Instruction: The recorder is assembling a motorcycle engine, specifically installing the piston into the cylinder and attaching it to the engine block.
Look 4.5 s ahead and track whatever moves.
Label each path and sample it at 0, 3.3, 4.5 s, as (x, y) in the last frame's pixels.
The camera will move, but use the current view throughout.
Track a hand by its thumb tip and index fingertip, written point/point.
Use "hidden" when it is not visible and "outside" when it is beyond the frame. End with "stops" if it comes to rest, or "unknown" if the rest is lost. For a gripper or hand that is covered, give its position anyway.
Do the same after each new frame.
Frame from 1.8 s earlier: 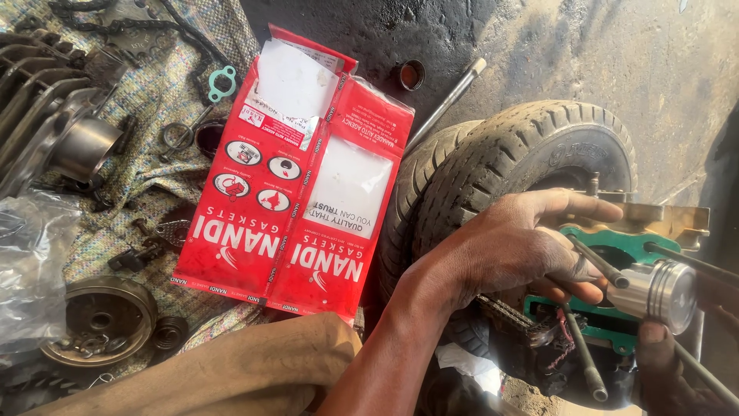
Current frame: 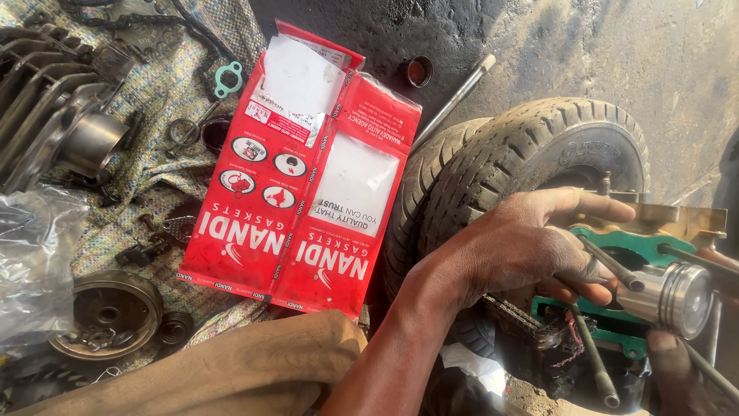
silver piston: (667, 297) (612, 257) (604, 271)
left hand: (595, 282)/(627, 216) (613, 243)/(590, 225) (562, 262)/(571, 212)
right hand: (640, 328)/(708, 261) (600, 295)/(613, 273) (583, 336)/(652, 248)

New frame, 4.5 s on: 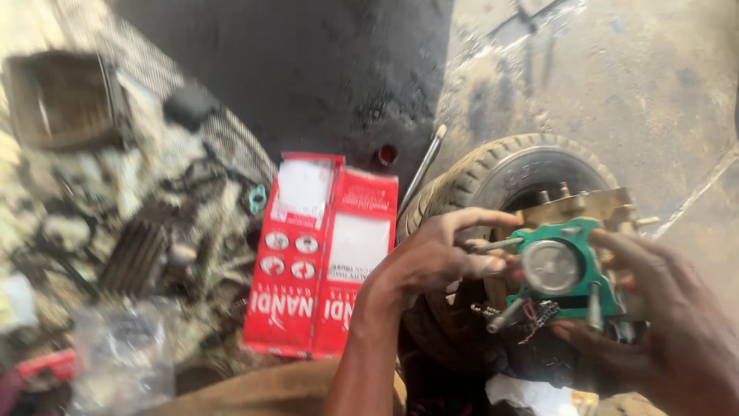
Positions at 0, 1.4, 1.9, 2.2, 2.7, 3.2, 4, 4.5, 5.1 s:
silver piston: (551, 266) (469, 218) (482, 223) (483, 225) (477, 224) (470, 223) (469, 222) (472, 223) (472, 215)
left hand: (505, 267)/(515, 221) (522, 251)/(494, 199) (540, 253)/(512, 204) (536, 253)/(519, 199) (541, 247)/(499, 204) (522, 256)/(491, 207) (509, 256)/(493, 200) (521, 252)/(495, 200) (528, 265)/(467, 170)
right hand: (569, 332)/(602, 234) (508, 267)/(512, 235) (502, 257)/(495, 231) (504, 256)/(498, 232) (498, 261)/(494, 233) (495, 263)/(491, 233) (493, 260)/(491, 232) (494, 261)/(492, 233) (531, 279)/(527, 242)

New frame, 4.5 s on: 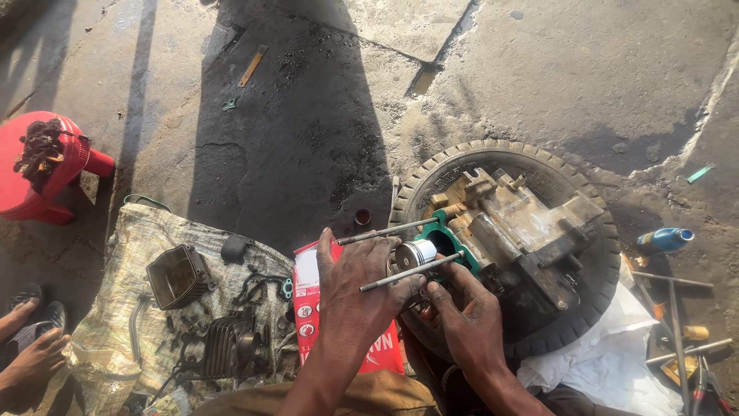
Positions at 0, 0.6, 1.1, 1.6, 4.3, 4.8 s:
left hand: (422, 277)/(392, 242) (383, 299)/(331, 244) outside/(451, 386) (332, 355)/(342, 337) unknown
right hand: (431, 286)/(437, 257) (448, 295)/(450, 257) outside (426, 300)/(433, 295) outside (670, 384)/(670, 374)

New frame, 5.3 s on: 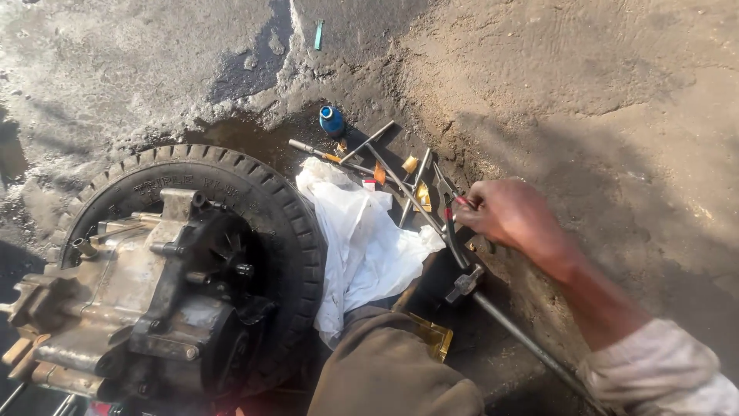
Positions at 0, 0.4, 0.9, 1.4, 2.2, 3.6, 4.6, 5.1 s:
red-handled needle-nose pliers: (457, 206) (378, 250) (281, 305) (343, 309) (316, 359) (259, 390) outside outside
left hand: (223, 387)/(219, 329) (359, 229)/(378, 225) (263, 290)/(284, 281) (367, 293)/(350, 287) (341, 341)/(337, 327) (311, 350)/(313, 335) outside outside
right hand: (456, 214)/(472, 213) (477, 241)/(466, 225) (423, 227)/(443, 241) (411, 256)/(410, 257) (454, 264)/(448, 260) (348, 318)/(338, 306) (588, 253)/(567, 246) unknown

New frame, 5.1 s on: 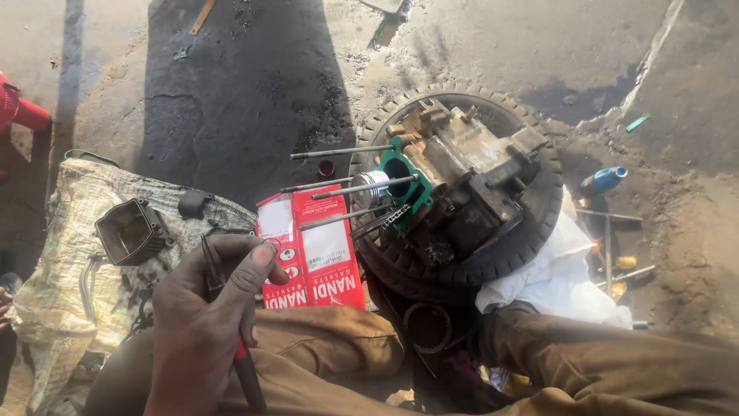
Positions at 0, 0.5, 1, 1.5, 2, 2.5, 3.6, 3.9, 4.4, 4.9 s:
red-handled needle-nose pliers: (231, 318) (369, 324) (352, 288) (351, 294) (363, 273) (356, 275) (409, 332) (460, 262) (429, 238) (412, 251)
dark maroon and green rag: (471, 381) (615, 273) (394, 240) (395, 225) (390, 216) (384, 229) (376, 217) (376, 217) (376, 217) (386, 211)
left hand: (262, 250)/(270, 253) (392, 305)/(387, 302) (404, 291)/(400, 280) (406, 286)/(398, 276) (411, 265)/(404, 256) (405, 262)/(398, 252) (324, 222)/(332, 218) (402, 278)/(405, 277) (347, 229)/(343, 222) (360, 187)/(362, 179)

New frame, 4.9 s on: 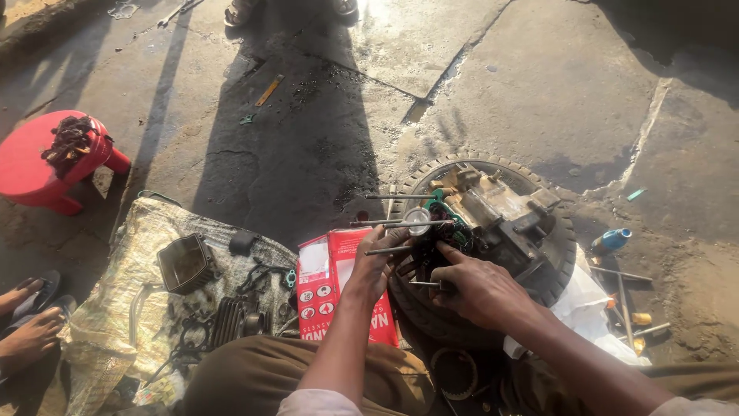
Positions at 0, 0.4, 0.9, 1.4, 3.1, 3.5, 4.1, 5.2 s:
red-handled needle-nose pliers: (450, 288) (441, 282) (446, 278) (461, 268) hidden (483, 403) (472, 277) (481, 258)
dark maroon and green rag: (443, 240) (456, 239) (448, 242) (458, 240) stops
left hand: (404, 228)/(404, 222) (413, 267)/(413, 226) (429, 231)/(389, 212) (418, 252)/(396, 228) (418, 224)/(416, 219) (414, 226)/(412, 219) (413, 222)/(411, 218) (418, 230)/(422, 230)
right hand: (438, 304)/(430, 278) (437, 304)/(435, 282) (440, 300)/(436, 272) (439, 268)/(438, 266) unknown

